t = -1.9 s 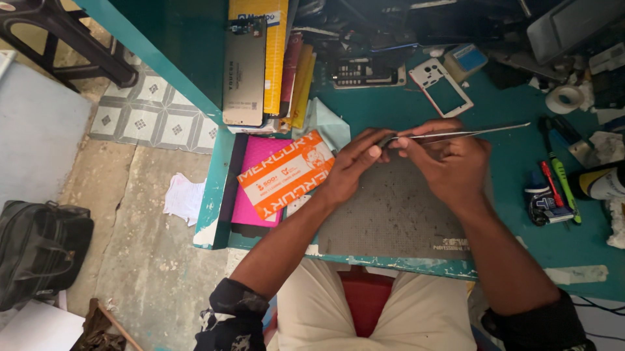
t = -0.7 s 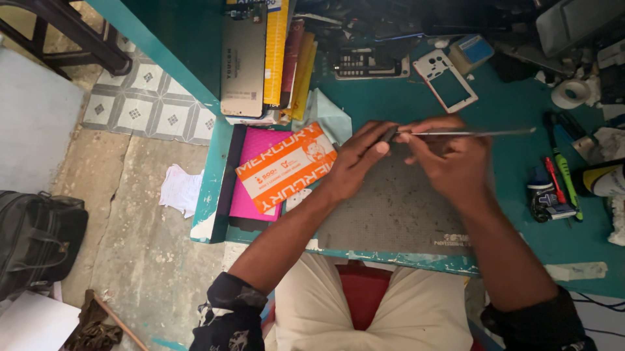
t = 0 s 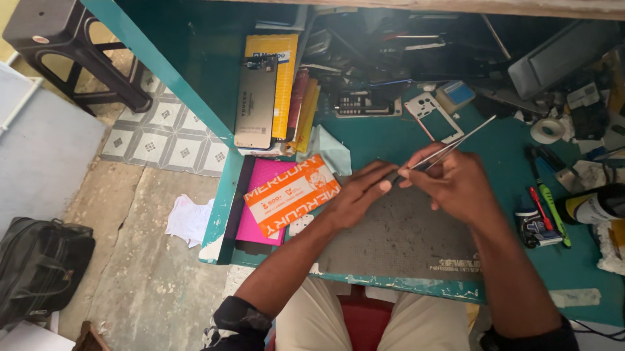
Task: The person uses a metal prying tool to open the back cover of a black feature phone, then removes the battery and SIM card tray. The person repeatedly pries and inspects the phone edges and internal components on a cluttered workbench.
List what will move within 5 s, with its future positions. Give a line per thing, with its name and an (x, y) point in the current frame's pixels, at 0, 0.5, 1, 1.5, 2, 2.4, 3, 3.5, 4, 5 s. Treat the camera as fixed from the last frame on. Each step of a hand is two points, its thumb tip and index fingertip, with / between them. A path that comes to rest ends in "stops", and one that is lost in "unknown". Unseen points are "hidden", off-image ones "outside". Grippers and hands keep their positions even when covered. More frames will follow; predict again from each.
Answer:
black feature phone: (391, 176) (381, 165) (376, 169) (371, 176) (358, 214) (363, 223) (362, 219) (365, 213) (367, 211) (363, 197)
metal tweezers: (451, 144) (441, 176) (426, 200) (453, 191) (462, 212) (455, 222) (451, 208) (449, 178) (432, 169) (458, 201)
left hand: (387, 185)/(395, 168) (379, 172)/(391, 158) (380, 175)/(387, 161) (366, 183)/(382, 167) (354, 232)/(374, 197) (360, 241)/(380, 205) (358, 235)/(379, 205) (352, 221)/(383, 206) (360, 204)/(386, 203) (366, 207)/(377, 186)
right hand: (406, 172)/(411, 166) (392, 171)/(397, 162) (384, 179)/(389, 171) (392, 184)/(403, 173) (402, 213)/(420, 202) (400, 220)/(420, 207) (401, 208)/(412, 198) (399, 199)/(403, 194) (398, 192)/(399, 188) (392, 196)/(402, 192)

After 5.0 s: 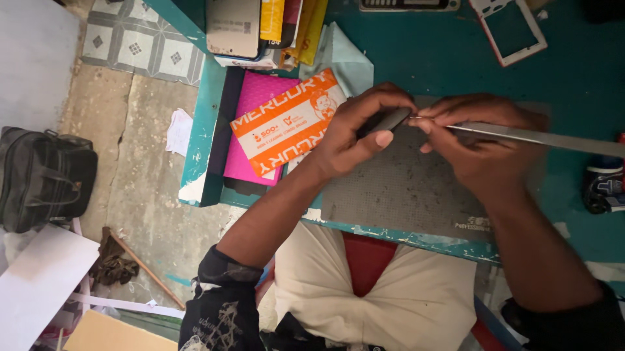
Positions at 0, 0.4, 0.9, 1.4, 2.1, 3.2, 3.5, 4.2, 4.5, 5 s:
black feature phone: (385, 122) (388, 123) (390, 123) (392, 108) (393, 97) (387, 87) (374, 99) (393, 114) (397, 119) (402, 126)
metal tweezers: (522, 136) (522, 134) (517, 124) (505, 105) (497, 95) (541, 59) (521, 47) (477, 65) (493, 74) (493, 74)
left hand: (388, 136)/(407, 106) (394, 138)/(409, 110) (398, 138)/(406, 103) (405, 120)/(409, 91) (405, 106)/(409, 83) (376, 83)/(397, 71) (359, 72)/(397, 71) (382, 70)/(424, 87) (391, 79)/(421, 95) (396, 82)/(430, 123)
right hand: (425, 122)/(441, 117) (425, 123)/(439, 114) (427, 120)/(433, 115) (425, 107)/(431, 100) (425, 101)/(426, 91) (469, 78)/(479, 69) (465, 78)/(474, 56) (483, 89)/(513, 93) (418, 118)/(427, 90) (425, 102)/(429, 90)

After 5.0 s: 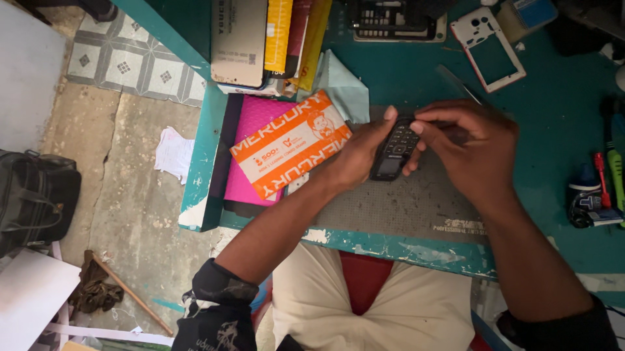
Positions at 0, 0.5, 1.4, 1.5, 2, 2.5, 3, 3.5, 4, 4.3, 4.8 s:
black feature phone: (395, 148) (391, 157) (382, 144) (380, 148) (401, 140) (412, 140) (425, 124) (398, 108) (388, 105) stops
left hand: (388, 107)/(421, 145) (399, 125)/(412, 149) (371, 103)/(389, 130) (370, 116)/(388, 121) (401, 135)/(410, 105) (410, 160)/(413, 108) (428, 170)/(423, 95) (397, 132)/(379, 77) (384, 120)/(378, 74) (396, 131)/(374, 77) (399, 119)/(381, 73)
right hand: (417, 126)/(420, 115) (416, 131)/(417, 125) (395, 147)/(400, 126) (387, 157)/(395, 131) (400, 161)/(417, 119) (421, 141)/(428, 103) (443, 128)/(453, 89) (424, 146)/(449, 124) (423, 144)/(433, 121) (424, 150)/(432, 130) (410, 137)/(410, 119)

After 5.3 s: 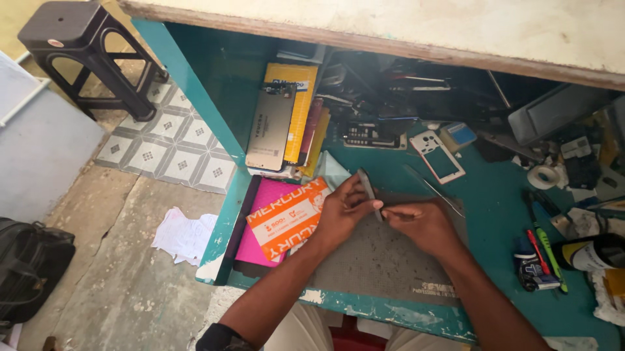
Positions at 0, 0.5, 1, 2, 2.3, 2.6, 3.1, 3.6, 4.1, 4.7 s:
black feature phone: (370, 195) (372, 196) (371, 204) (386, 215) (385, 216) (385, 217) (384, 218) (387, 216) (382, 212) (375, 208)
left hand: (378, 205)/(367, 171) (379, 206)/(367, 171) (378, 214)/(365, 178) (395, 240)/(386, 193) (393, 235)/(386, 197) (389, 233)/(385, 200) (393, 232)/(383, 197) (392, 234)/(382, 200) (390, 228)/(380, 195) (382, 223)/(373, 191)
right hand: (388, 218)/(386, 210) (389, 215)/(389, 211) (387, 230)/(389, 220) (393, 220)/(397, 209) (392, 225)/(396, 213) (393, 226)/(398, 214) (396, 230)/(403, 221) (390, 221)/(402, 213) (390, 220)/(397, 211) (379, 219)/(388, 211)

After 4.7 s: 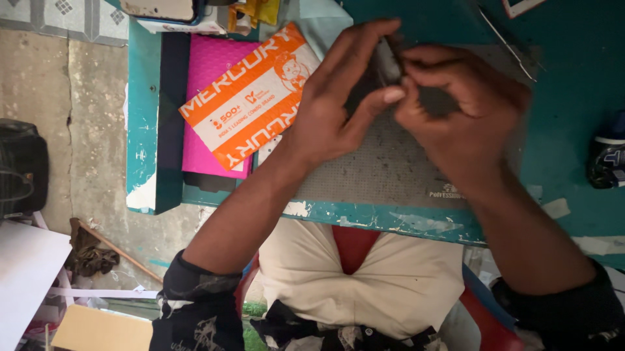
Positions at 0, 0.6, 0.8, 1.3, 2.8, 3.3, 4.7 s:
black feature phone: (388, 62) (370, 49) (373, 51) (374, 44) (382, 60) (375, 47) (387, 63)
metal tweezers: (499, 35) (499, 35) (499, 35) (499, 35) (499, 35) (499, 35) (507, 26)
left hand: (397, 88)/(385, 29) (377, 51)/(362, 4) (380, 54)/(364, 6) (383, 52)/(363, 5) (374, 32)/(370, 33) (374, 33)/(367, 7) (383, 56)/(375, 5)
right hand: (391, 81)/(410, 65) (382, 77)/(393, 64) (385, 76)/(394, 65) (391, 76)/(397, 67) (446, 55)/(435, 60) (462, 89)/(460, 104) (493, 47)/(514, 19)

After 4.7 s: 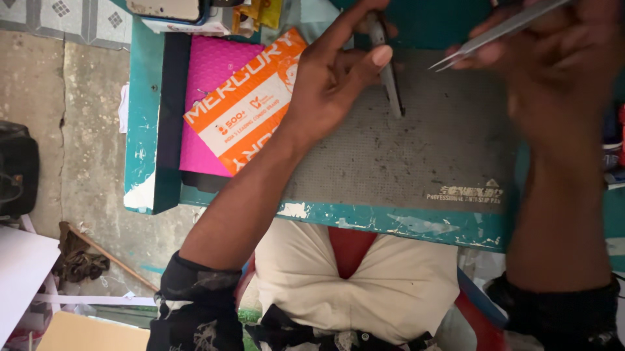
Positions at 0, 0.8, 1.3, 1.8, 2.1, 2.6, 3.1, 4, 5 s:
black feature phone: (387, 66) (393, 72) (396, 75) (397, 77) (391, 76) (392, 77) (390, 78) (405, 72) (401, 78)
metal tweezers: (503, 31) (493, 58) (458, 53) (442, 57) (483, 59) (497, 67) (486, 84) (489, 98) (442, 63)
left hand: (383, 59)/(376, 11) (396, 56)/(387, 12) (402, 64)/(390, 12) (404, 68)/(392, 16) (400, 61)/(385, 41) (398, 58)/(388, 41) (395, 73)/(390, 35) (407, 69)/(402, 26) (408, 74)/(402, 31)
right hand: (488, 53)/(509, 26) (435, 75)/(465, 45) (421, 77)/(435, 63) (421, 75)/(431, 69) (411, 79)/(415, 78) (439, 69)/(429, 76) (434, 75)/(419, 81) (436, 102)/(449, 86) (422, 80)/(434, 65)

